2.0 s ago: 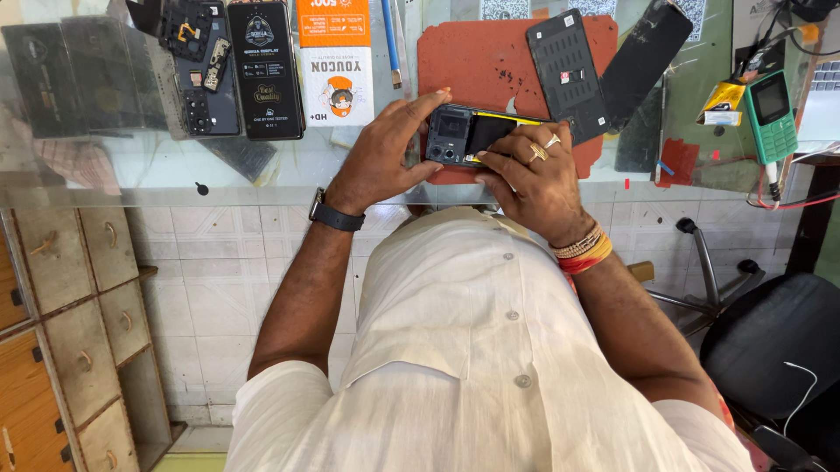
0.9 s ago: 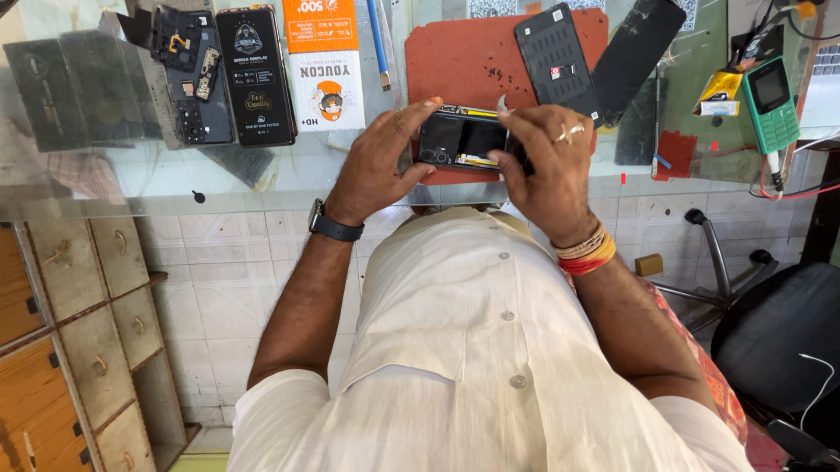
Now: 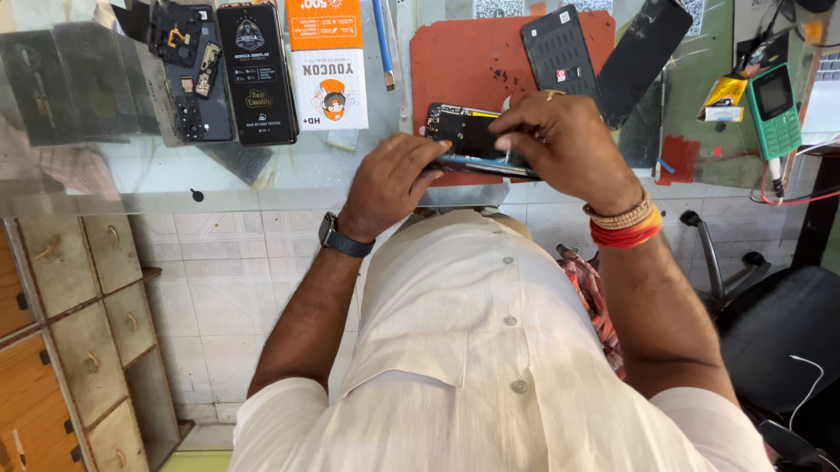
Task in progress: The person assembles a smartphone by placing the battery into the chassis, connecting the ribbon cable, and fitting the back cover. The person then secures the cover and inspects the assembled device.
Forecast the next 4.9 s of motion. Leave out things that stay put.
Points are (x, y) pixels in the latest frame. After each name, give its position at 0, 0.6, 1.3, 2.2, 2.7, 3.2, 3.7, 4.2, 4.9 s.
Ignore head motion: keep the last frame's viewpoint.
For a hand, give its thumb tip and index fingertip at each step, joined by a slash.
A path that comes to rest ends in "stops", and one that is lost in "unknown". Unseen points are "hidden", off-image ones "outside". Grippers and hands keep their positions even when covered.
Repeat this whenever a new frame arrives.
opened smartphone with blue frame: (480, 140) (473, 148) (473, 145) (472, 138) (467, 136) stops
left hand: (440, 176)/(445, 143) (432, 189)/(435, 186) (427, 186)/(429, 181) (435, 180)/(436, 174) (440, 178)/(442, 170) (440, 183)/(443, 173) (440, 181)/(443, 171) stops
right hand: (499, 141)/(497, 126) (476, 194)/(478, 176) (473, 181)/(478, 170) (478, 158)/(481, 148) (482, 155)/(479, 148) (476, 163)/(477, 148) (478, 160)/(478, 149) (477, 160)/(476, 149) (479, 152)/(480, 144)

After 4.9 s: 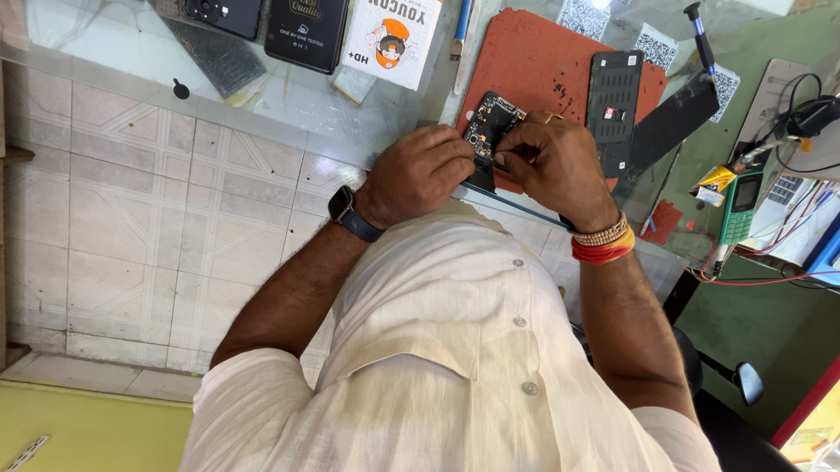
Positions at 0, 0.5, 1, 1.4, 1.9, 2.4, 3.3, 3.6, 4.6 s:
opened smartphone with blue frame: (497, 135) (493, 136) (494, 136) (494, 137) (498, 135) (522, 147) (531, 146) (524, 148) (516, 144)
left hand: (464, 172)/(471, 163) (465, 173)/(470, 166) (471, 180)/(477, 171) (473, 178)/(483, 167) (470, 174)/(483, 162) (463, 166)/(483, 151) (469, 161)/(485, 140) (472, 158)/(491, 130) (473, 148)/(492, 95)
right hand: (499, 158)/(504, 151) (500, 157)/(513, 139) (503, 157)/(515, 136) (503, 156)/(516, 134) (502, 155)/(514, 126) (553, 175)/(576, 159) (554, 196)/(539, 91) (562, 204)/(552, 108) (542, 144)/(548, 131)

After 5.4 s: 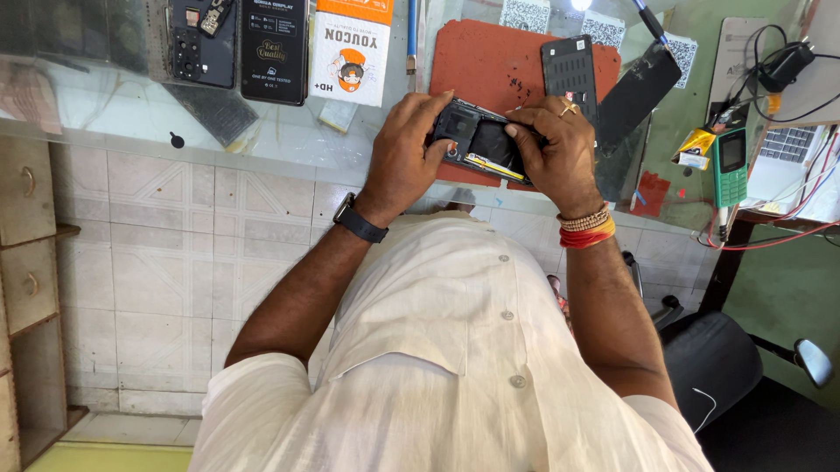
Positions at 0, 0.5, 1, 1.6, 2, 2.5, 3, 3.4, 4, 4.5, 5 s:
opened smartphone with blue frame: (483, 142) (481, 137) (485, 137) (492, 139) (496, 141) (488, 132) (496, 133) (496, 125) (493, 128) (497, 128) (504, 128)
left hand: (449, 146)/(449, 92) (449, 141)/(447, 92) (450, 145)/(451, 98) (446, 159)/(468, 103) (449, 157)/(472, 107) (448, 121)/(470, 85) (460, 102)/(462, 95) (469, 122)/(467, 105) (464, 116)/(460, 107) (463, 114)/(464, 100) (471, 130)/(472, 99)
right hand: (511, 125)/(512, 116) (485, 158)/(496, 128) (482, 177)/(487, 148) (488, 178)/(516, 125) (499, 178)/(511, 154) (492, 167)/(487, 162) (489, 161)/(490, 155) (493, 155)/(496, 152) (485, 153)/(494, 154) (498, 162)/(506, 127) (509, 146)/(509, 108)

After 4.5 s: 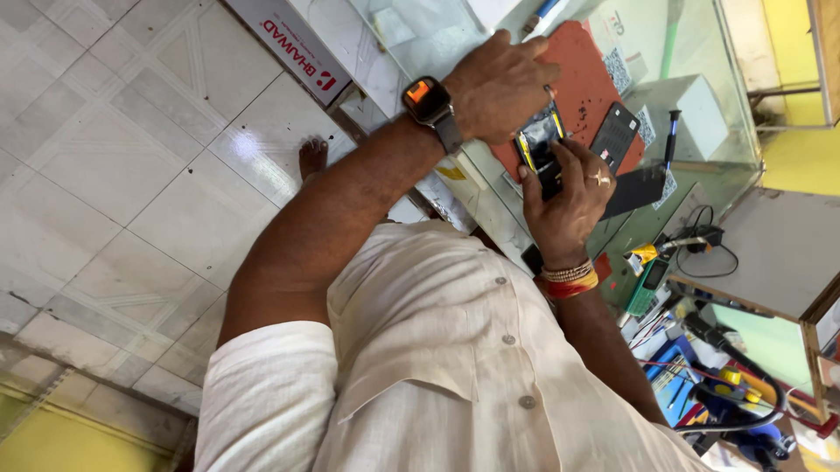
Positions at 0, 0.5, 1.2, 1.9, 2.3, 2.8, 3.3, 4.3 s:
left hand: (520, 112)/(529, 101) (520, 128)/(539, 104) (540, 131)/(549, 115) (525, 130)/(541, 119) (519, 137)/(533, 125) (519, 137)/(532, 126) (527, 144)/(537, 130) (528, 144)/(544, 136)
right hand: (523, 169)/(554, 144) (538, 163)/(562, 133) (562, 148)/(574, 135) (547, 150)/(558, 145) (544, 153)/(553, 151) (554, 151)/(565, 147) (559, 151)/(565, 150) (554, 164)/(564, 145)

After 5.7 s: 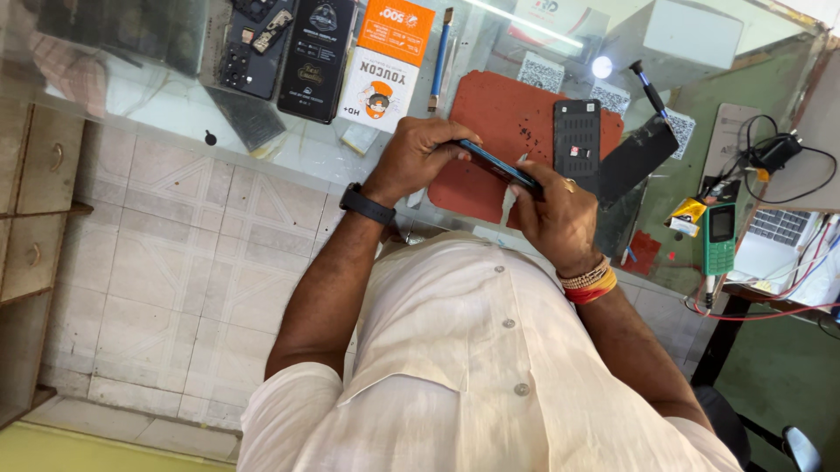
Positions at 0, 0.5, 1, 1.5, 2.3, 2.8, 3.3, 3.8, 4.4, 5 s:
opened smartphone with blue frame: (499, 165) (522, 185) (526, 193) (520, 188) (512, 172) (490, 154) (508, 176) (520, 188) (518, 183) (497, 159)
left hand: (464, 151)/(476, 140) (496, 171)/(498, 169) (496, 180)/(499, 176) (492, 180)/(506, 173) (499, 168)/(504, 156) (475, 145)/(470, 128) (482, 178)/(496, 153) (491, 174)/(499, 163) (499, 177)/(510, 169) (485, 160)/(488, 145)
right hand: (514, 186)/(526, 169) (531, 190)/(538, 183) (525, 198)/(534, 177) (540, 204)/(546, 180) (524, 180)/(533, 168) (509, 182)/(535, 142) (530, 193)/(529, 181) (542, 215)/(546, 198) (519, 194)/(526, 175) (512, 176)/(514, 157)

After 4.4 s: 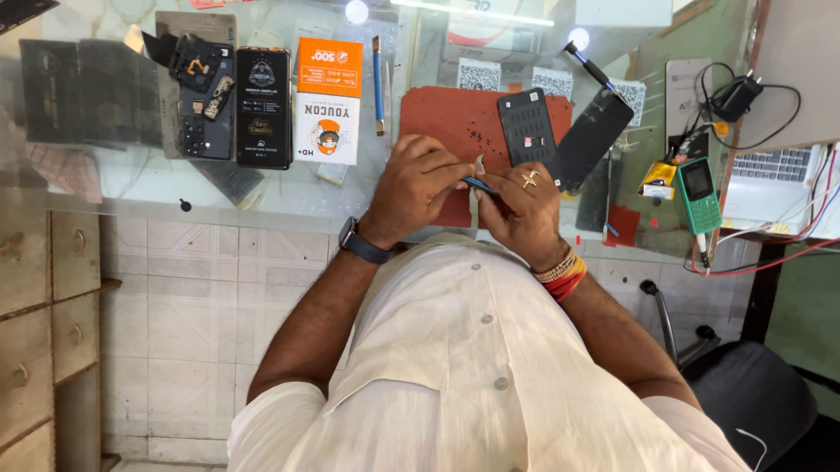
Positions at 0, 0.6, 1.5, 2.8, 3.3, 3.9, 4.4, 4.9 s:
opened smartphone with blue frame: (478, 184) (451, 165) (470, 172) (466, 159) (467, 165) (445, 148) (436, 147) (462, 165)
left hand: (458, 182)/(467, 172) (442, 168)/(440, 153) (438, 164)/(442, 153) (460, 168)/(456, 144) (465, 163)/(462, 153) (389, 120)/(385, 105) (376, 120)/(371, 101) (415, 151)/(404, 122)
right hand: (481, 193)/(482, 175) (469, 179)/(466, 161) (478, 184)/(492, 155) (468, 165)/(481, 156) (474, 167)/(483, 161) (464, 182)/(480, 147) (471, 185)/(482, 164) (499, 186)/(502, 177)

